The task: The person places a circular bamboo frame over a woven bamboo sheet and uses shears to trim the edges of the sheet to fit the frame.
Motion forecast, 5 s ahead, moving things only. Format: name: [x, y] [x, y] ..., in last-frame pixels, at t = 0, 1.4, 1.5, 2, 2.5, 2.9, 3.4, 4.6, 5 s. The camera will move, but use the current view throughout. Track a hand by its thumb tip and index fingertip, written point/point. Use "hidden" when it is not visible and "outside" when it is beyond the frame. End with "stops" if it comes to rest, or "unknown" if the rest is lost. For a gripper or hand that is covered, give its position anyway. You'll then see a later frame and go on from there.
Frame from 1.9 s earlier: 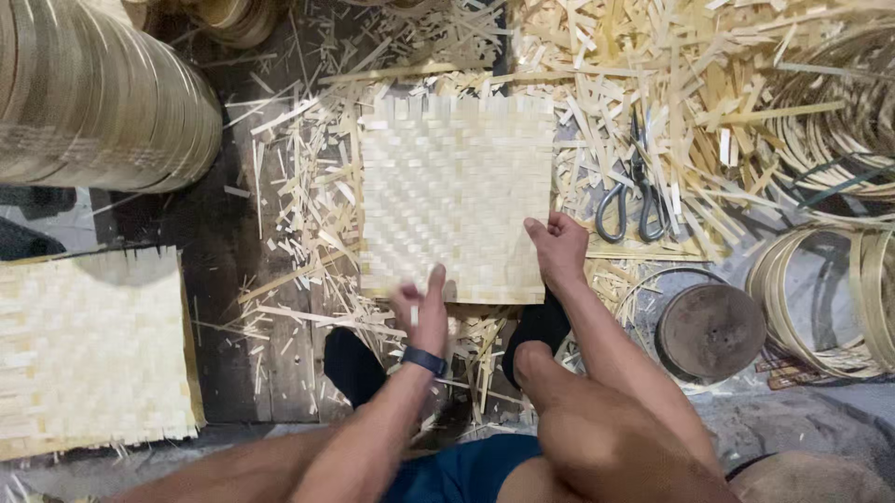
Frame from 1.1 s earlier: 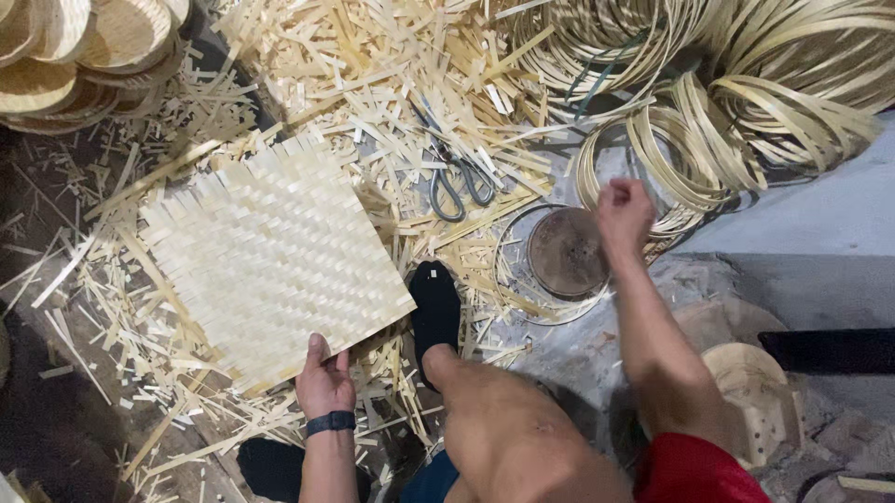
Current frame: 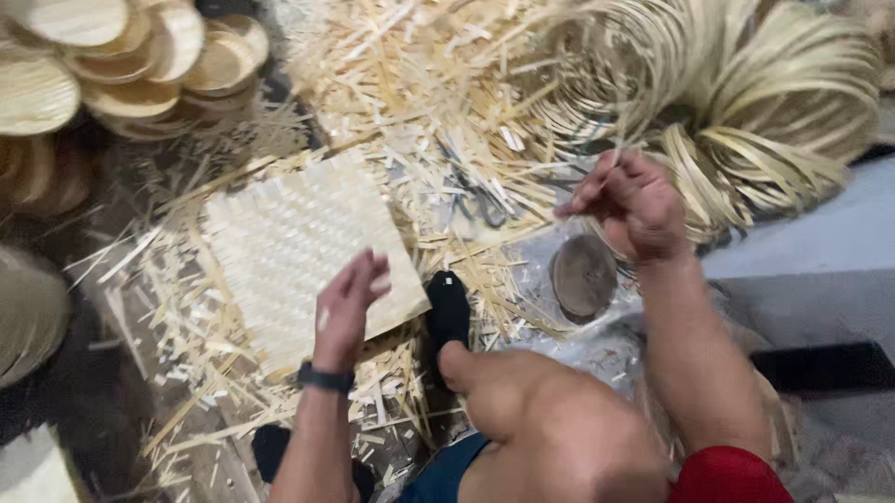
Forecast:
circular bamboo hoop frame: [571, 238] [361, 325] [372, 342] [384, 371] [263, 243] [301, 287] [286, 271] [305, 269] [309, 271]
left hand: [364, 258]/[372, 248] [258, 301]/[283, 288] [280, 297]/[308, 289] [217, 282]/[269, 334] [112, 309]/[150, 297] [168, 284]/[189, 308] [143, 306]/[164, 334] [248, 307]/[238, 307] [254, 309]/[246, 310]
right hand: [608, 178]/[598, 179] [326, 287]/[304, 248] [299, 316]/[285, 289] [269, 330]/[279, 329] [356, 145]/[329, 170] [367, 168]/[358, 216] [385, 184]/[406, 225] [369, 241]/[376, 230] [368, 242]/[375, 231]

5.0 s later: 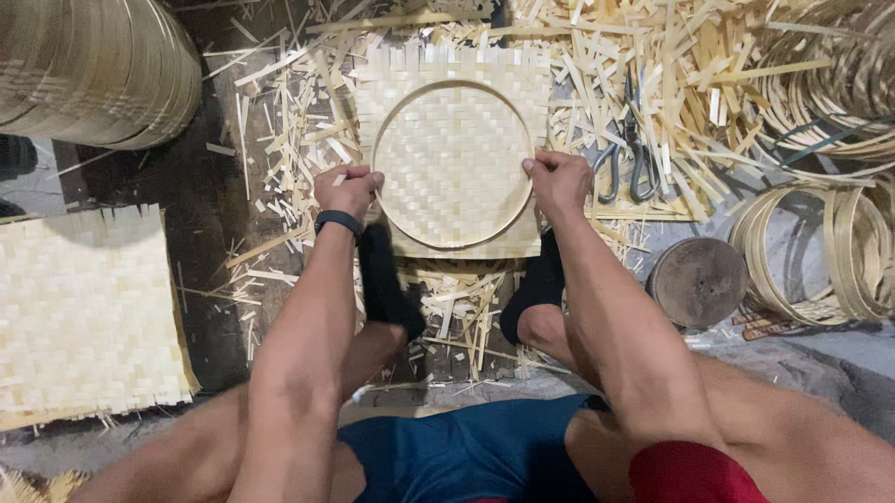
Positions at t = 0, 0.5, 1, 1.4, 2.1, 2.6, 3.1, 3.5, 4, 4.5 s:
woven bamboo sheet: [452, 158] [452, 158] [452, 158] [466, 147] [476, 159] [478, 148] [470, 154] [477, 150] [458, 162] [464, 123]
circular bamboo hoop frame: [453, 165] [452, 165] [453, 150] [466, 150] [477, 159] [479, 148] [470, 153] [477, 150] [458, 162] [471, 140]
left hand: [378, 175]/[369, 171] [377, 175]/[370, 172] [391, 116]/[374, 93] [449, 83]/[447, 79] [466, 77]/[459, 87] [467, 62]/[444, 84] [414, 76]/[403, 117] [372, 127]/[359, 120] [357, 128]/[363, 130] [335, 118]/[354, 122]
right hand: [527, 162]/[538, 152] [529, 164]/[539, 157] [457, 198]/[479, 138] [422, 245]/[425, 194] [488, 93]/[491, 80] [518, 79]/[507, 116] [519, 81]/[510, 118] [562, 97]/[571, 96] [517, 170]/[532, 174] [570, 124]/[541, 146]

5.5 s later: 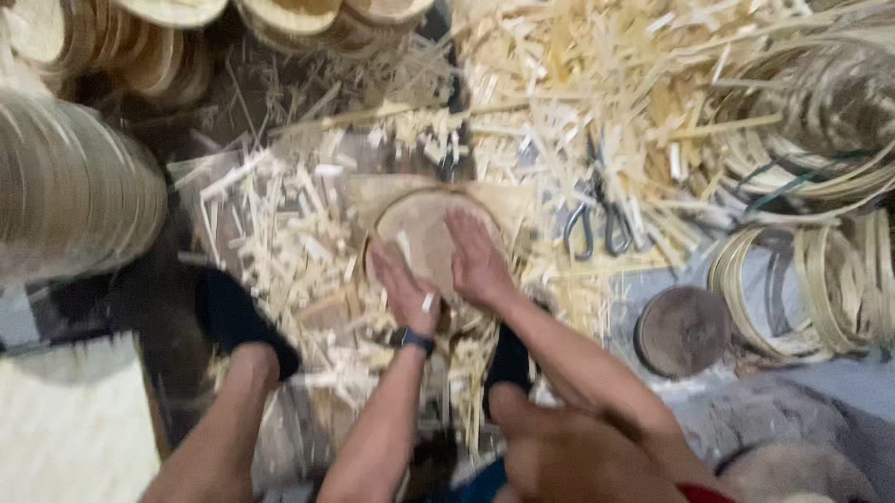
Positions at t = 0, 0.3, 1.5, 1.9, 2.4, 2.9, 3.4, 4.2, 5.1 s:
woven bamboo sheet: [434, 249] [450, 252] [432, 255] [446, 252] [442, 259] [432, 267] [430, 267] [427, 266] [422, 273]
round wooden mold with two battens: [435, 251] [446, 258] [429, 255] [436, 254] [435, 258] [430, 263] [429, 261] [425, 269] [427, 272]
metal shears: [596, 200] [596, 200] [529, 258] [525, 236] [529, 236] [521, 224] [524, 232] [499, 220] [489, 223]
left hand: [419, 281]/[381, 248] [420, 256]/[394, 222] [456, 286]/[471, 239] [454, 286]/[476, 251] [447, 293]/[477, 263] [450, 311]/[469, 280] [452, 309]/[470, 280] [470, 238]/[402, 234] [475, 299]/[436, 239]
right hand: [458, 260]/[449, 217] [561, 230]/[562, 212] [534, 280]/[556, 275] [537, 252]/[559, 242] [550, 246]/[560, 237] [533, 236]/[549, 220] [537, 250]/[554, 236] [505, 238]/[535, 218] [512, 236]/[534, 222]

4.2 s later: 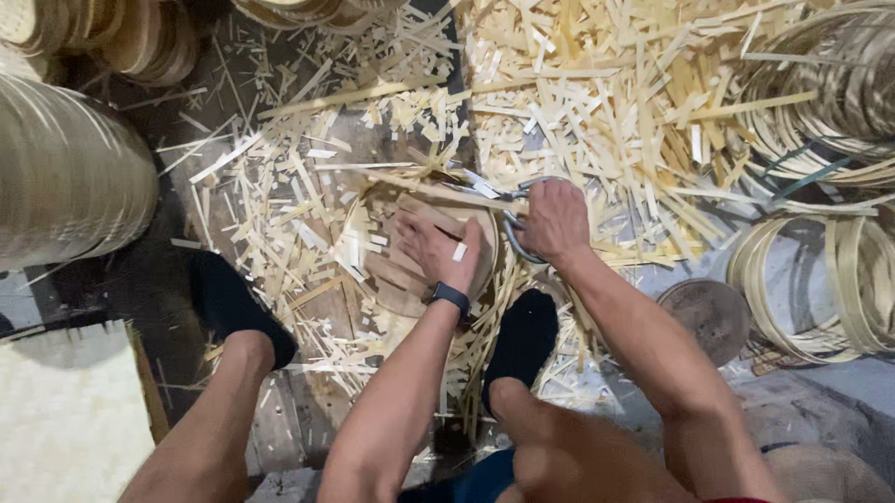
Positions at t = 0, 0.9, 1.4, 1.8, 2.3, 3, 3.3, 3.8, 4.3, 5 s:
metal shears: [503, 200] [493, 203] [507, 216] [508, 208] [522, 210] [491, 199] [520, 209] [511, 210] [517, 216] [497, 208]
left hand: [472, 220]/[402, 215] [477, 282]/[436, 220] [478, 279]/[447, 225] [465, 292]/[458, 231] [453, 291]/[467, 245] [464, 295]/[484, 267] [456, 253]/[403, 234] [468, 243]/[399, 226] [484, 274]/[433, 222] [478, 292]/[443, 228]
right hand: [509, 219]/[541, 198] [517, 218]/[541, 202] [530, 242]/[553, 229] [537, 220]/[552, 207] [542, 212]/[556, 209] [522, 218]/[543, 198] [542, 221]/[561, 201] [536, 217]/[551, 214] [533, 234]/[554, 218] [522, 231]/[542, 195]

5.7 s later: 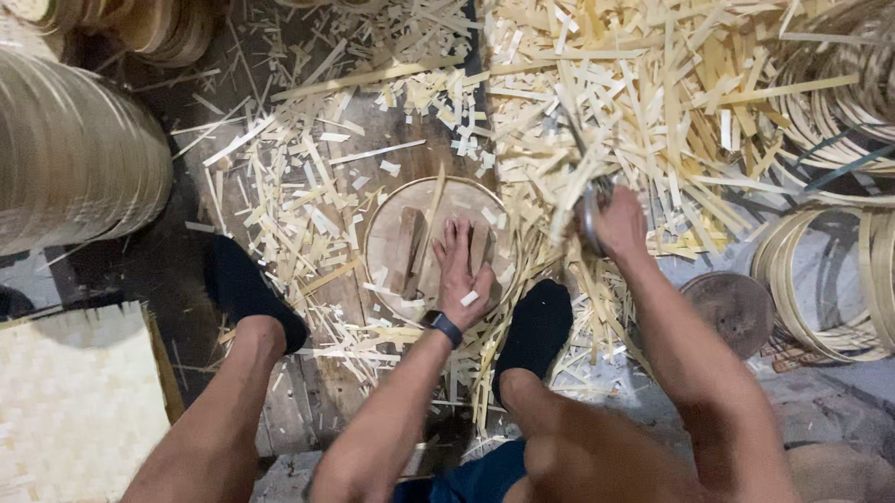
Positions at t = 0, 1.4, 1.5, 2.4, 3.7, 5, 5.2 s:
woven bamboo sheet: [441, 251] [439, 252] [442, 251] [444, 256] [445, 230] [502, 186] [415, 172]
circular bamboo hoop frame: [441, 251] [439, 252] [442, 251] [444, 256] [445, 230] [502, 186] [415, 172]
round wooden mold with two battens: [441, 251] [443, 249] [446, 248] [448, 251] [444, 233] [511, 228] [500, 248]
metal shears: [585, 175] [620, 182] [616, 187] [618, 195] stops
left hand: [489, 264]/[466, 215] [491, 248]/[447, 212] [478, 235]/[431, 205] [456, 179]/[448, 176] [404, 287]/[405, 285] [461, 242]/[448, 205] [345, 187]/[354, 165]
right hand: [587, 198]/[603, 203] [597, 216]/[622, 208] [602, 233]/[638, 215] [511, 232]/[518, 233] [516, 249]/[518, 247] [482, 233]/[475, 219] [543, 260]/[519, 224]

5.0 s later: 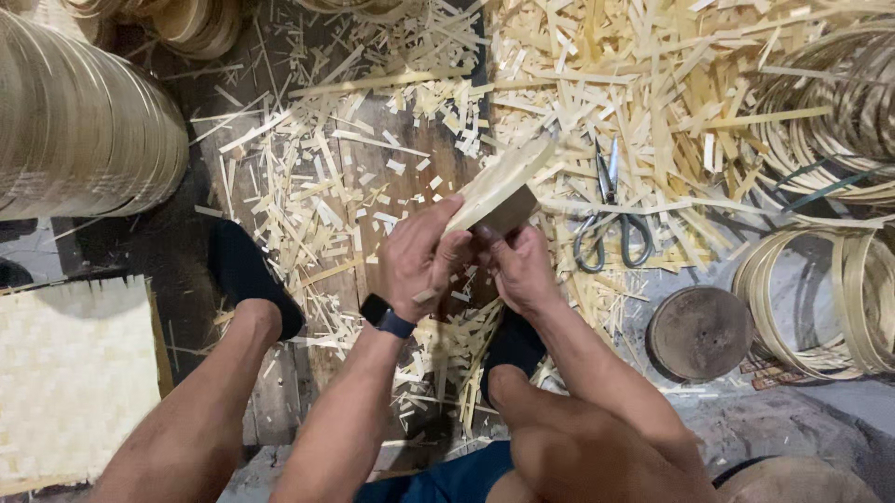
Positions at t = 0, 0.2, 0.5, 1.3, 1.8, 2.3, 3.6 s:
woven bamboo sheet: [501, 182] [424, 169] [356, 188] [423, 200] [410, 170] [410, 168] outside
circular bamboo hoop frame: [501, 182] [424, 169] [356, 188] [423, 200] [410, 170] [410, 168] outside
round wooden mold with two battens: [506, 204] [497, 227] [491, 228] [425, 188] stops
left hand: [462, 225]/[452, 195] [361, 175]/[370, 161] [249, 143]/[265, 156] [515, 209]/[475, 169] [426, 272]/[438, 238] [391, 259]/[414, 242] outside
right hand: [482, 225]/[476, 215] [536, 252]/[516, 223] [523, 244]/[505, 231] [499, 286]/[498, 280] [496, 279]/[493, 275] [499, 278]/[497, 274] [508, 261]/[506, 256]

